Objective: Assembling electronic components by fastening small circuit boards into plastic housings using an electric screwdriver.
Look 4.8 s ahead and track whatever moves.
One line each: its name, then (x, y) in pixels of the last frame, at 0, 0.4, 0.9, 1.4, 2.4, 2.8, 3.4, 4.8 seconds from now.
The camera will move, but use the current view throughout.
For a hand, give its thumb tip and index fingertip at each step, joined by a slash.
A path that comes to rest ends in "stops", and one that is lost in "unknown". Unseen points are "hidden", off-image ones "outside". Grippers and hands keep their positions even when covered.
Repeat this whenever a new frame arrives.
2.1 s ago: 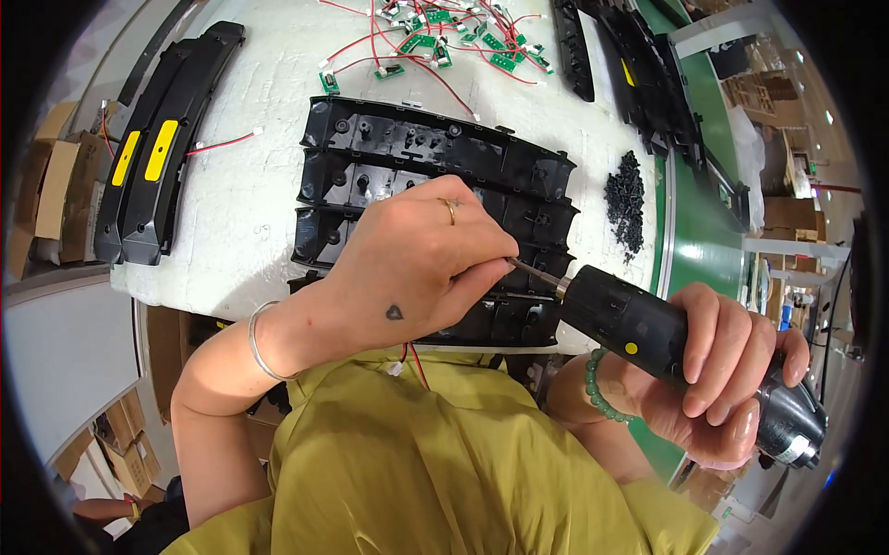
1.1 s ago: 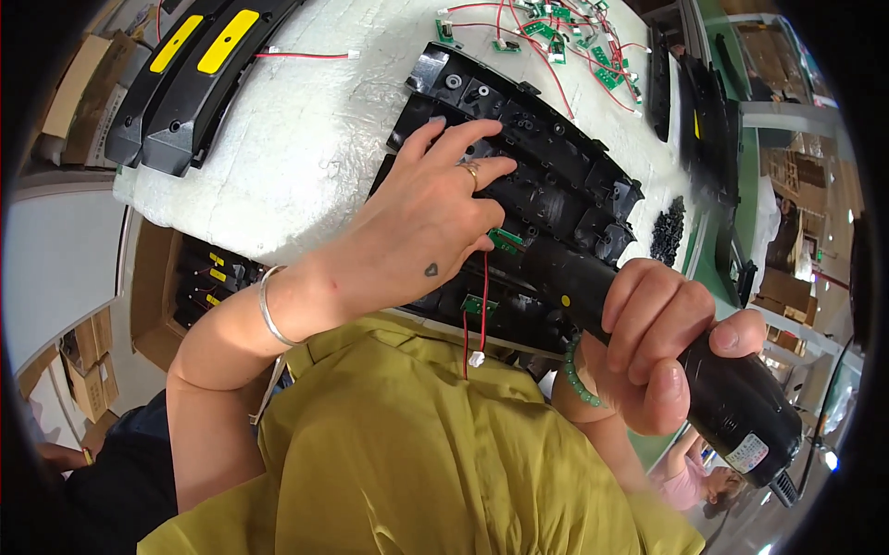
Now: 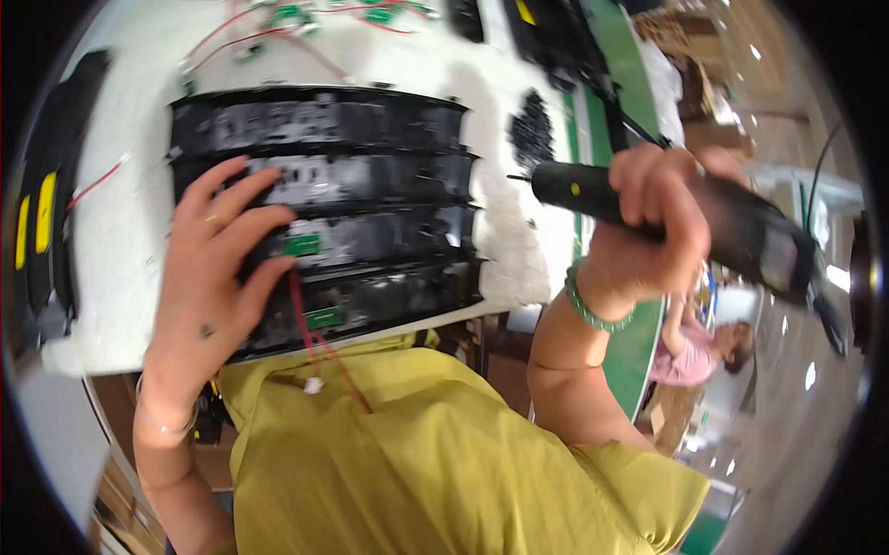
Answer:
black electric screwdriver: (674, 215) (658, 232) (677, 256) (687, 262) (649, 304) (455, 393) (343, 413) (667, 281)
left hand: (271, 261)/(275, 220) (291, 239)/(298, 197) (525, 212)/(525, 196) (547, 205)/(544, 185) (418, 199)/(445, 136) (296, 224)/(289, 211) (306, 225)/(293, 219) (484, 240)/(505, 203)
right hand: (678, 190)/(713, 147) (650, 205)/(665, 188) (691, 248)/(713, 220) (716, 279)/(738, 258) (694, 353)/(743, 315) (459, 458)/(548, 402) (315, 465)/(375, 424) (722, 304)/(745, 268)

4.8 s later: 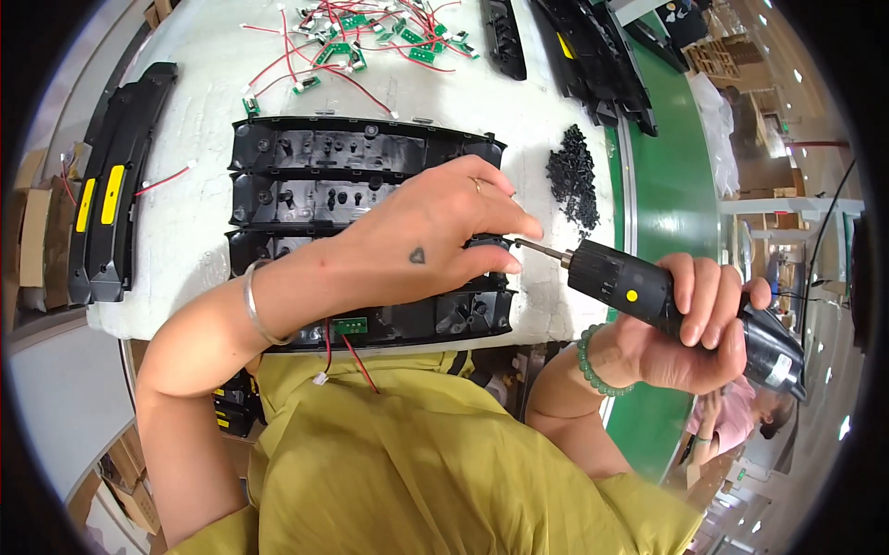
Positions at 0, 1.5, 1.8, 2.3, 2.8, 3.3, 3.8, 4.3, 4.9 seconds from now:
black electric screwdriver: (681, 308) (666, 291) (666, 284) (645, 273) (537, 231) (482, 211) (378, 244) (526, 180) (685, 261)
small green circuit board with red wire: (251, 104) (252, 106) (255, 36) (273, 90) (359, 203) (356, 202) (352, 201) (349, 200) (342, 199)
left hand: (502, 266)/(522, 230) (239, 110)/(264, 100) (254, 39)/(274, 28) (278, 112)/(303, 75) (352, 210)/(353, 189) (354, 208)/(356, 188) (349, 204)/(350, 197) (344, 202)/(343, 184) (371, 191)/(375, 176)
right hand: (738, 331)/(765, 291) (709, 317)/(749, 274) (708, 296)/(743, 255) (689, 286)/(728, 230) (521, 233)/(597, 151) (446, 203)/(525, 121) (323, 239)/(387, 170) (497, 169)/(567, 89) (681, 235)/(699, 218)

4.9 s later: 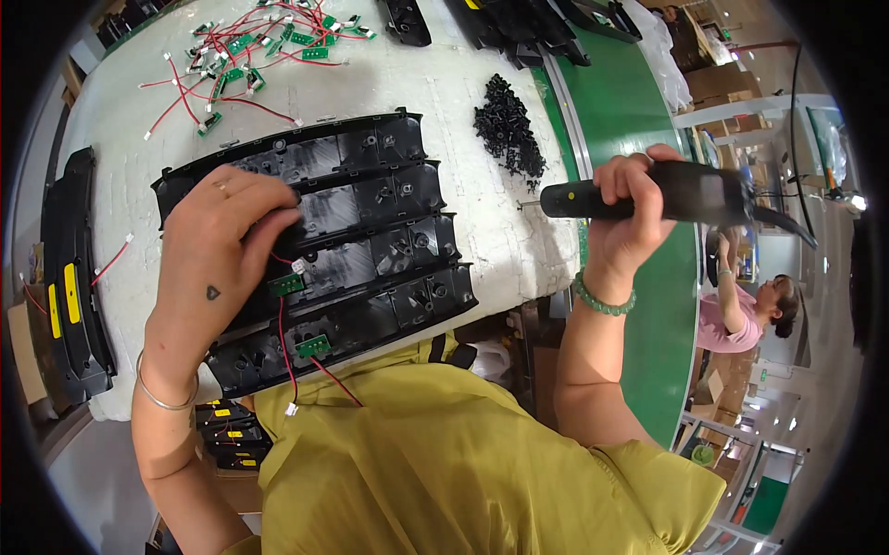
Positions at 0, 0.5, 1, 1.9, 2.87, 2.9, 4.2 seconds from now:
black electric screwdriver: (646, 194) (685, 230) (688, 229) (698, 262) (672, 257) (671, 258) (287, 255)
left hand: (290, 213)/(289, 198) (494, 190)/(493, 172) (499, 173)/(500, 163) (504, 181)/(508, 175) (454, 167)/(458, 159) (452, 163)/(457, 159) (265, 238)/(260, 223)
right hand: (635, 167)/(651, 145) (709, 224)/(740, 182) (716, 230)/(747, 191) (739, 287)/(774, 254) (707, 305)/(751, 271) (708, 301)/(750, 265) (238, 251)/(285, 103)

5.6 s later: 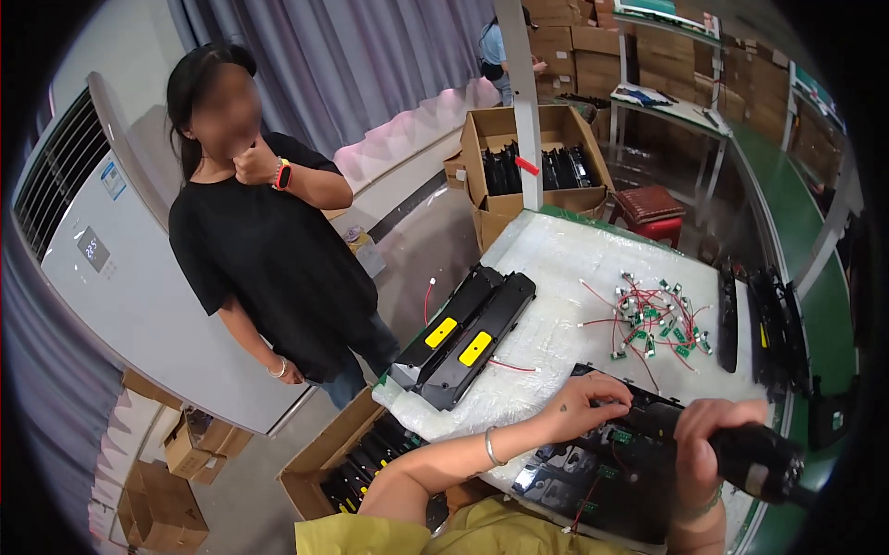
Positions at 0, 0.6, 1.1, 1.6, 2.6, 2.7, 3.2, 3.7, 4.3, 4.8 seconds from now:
black electric screwdriver: (715, 441) (725, 477) (721, 489) (713, 499) (699, 487) (697, 481) (686, 441) (677, 448) (655, 453) (675, 437)
left hand: (621, 413)/(623, 407) (619, 404)/(631, 402) (614, 410)/(625, 409) (618, 407)/(623, 411) (612, 428)/(625, 430) (603, 424)/(616, 422) (589, 412)/(587, 401) (605, 434)/(613, 423) stops
right hand: (694, 443)/(728, 415) (722, 497)/(757, 456) (717, 516)/(756, 474) (696, 525)/(748, 490) (706, 491)/(748, 461) (695, 480)/(734, 452) (681, 446)/(718, 406) (663, 444)/(695, 414) (625, 456)/(655, 434) (649, 440)/(677, 414)

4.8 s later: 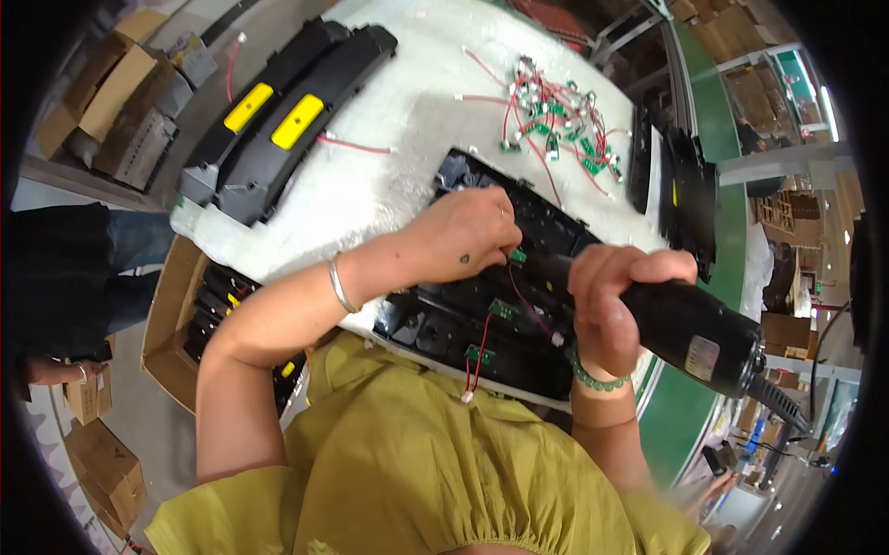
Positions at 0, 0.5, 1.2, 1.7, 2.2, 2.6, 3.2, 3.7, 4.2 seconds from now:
black electric screwdriver: (646, 308) (673, 336) (709, 312) (729, 318) (744, 323) (751, 333) hidden hidden hidden
small green circuit board with red wire: (510, 146) hidden hidden hidden hidden hidden (532, 66) (551, 88) (557, 131)
left hand: (499, 257)/(503, 246) (556, 237)/(553, 227) (608, 211)/(604, 216) (609, 224)/(602, 232) (589, 269)/(610, 179) (509, 152)/(531, 142) (523, 91)/(538, 76) (535, 101)/(528, 81) (529, 137)/(519, 128)
right hand: (604, 301)/(648, 271) (692, 333)/(698, 333) (756, 372)/(794, 368) unknown

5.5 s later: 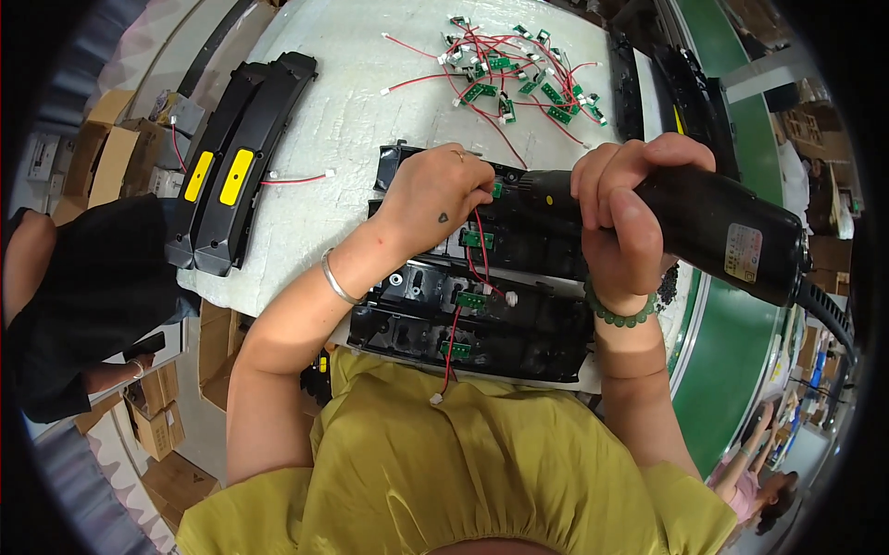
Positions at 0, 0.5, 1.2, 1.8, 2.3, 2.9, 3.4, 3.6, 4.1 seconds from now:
black electric screwdriver: (660, 215) (632, 205) (647, 207) (740, 311) (747, 323) (762, 364) (760, 381) (755, 389) (692, 247)
left hand: (485, 196)/(480, 189) (489, 198)/(486, 189) (478, 197)/(474, 188) (515, 216)/(526, 173) (589, 239)/(605, 219) (664, 273)/(666, 261) (669, 287)/(667, 270) (650, 284)/(654, 268) (479, 197)/(485, 174)
right hand: (618, 194)/(662, 138) (590, 188)/(632, 137) (539, 187)/(587, 138) (739, 285)/(752, 275) (748, 301)/(767, 290) (776, 367)/(805, 345) (775, 399)/(806, 380) (761, 411)/(802, 389) (684, 233)/(717, 177)

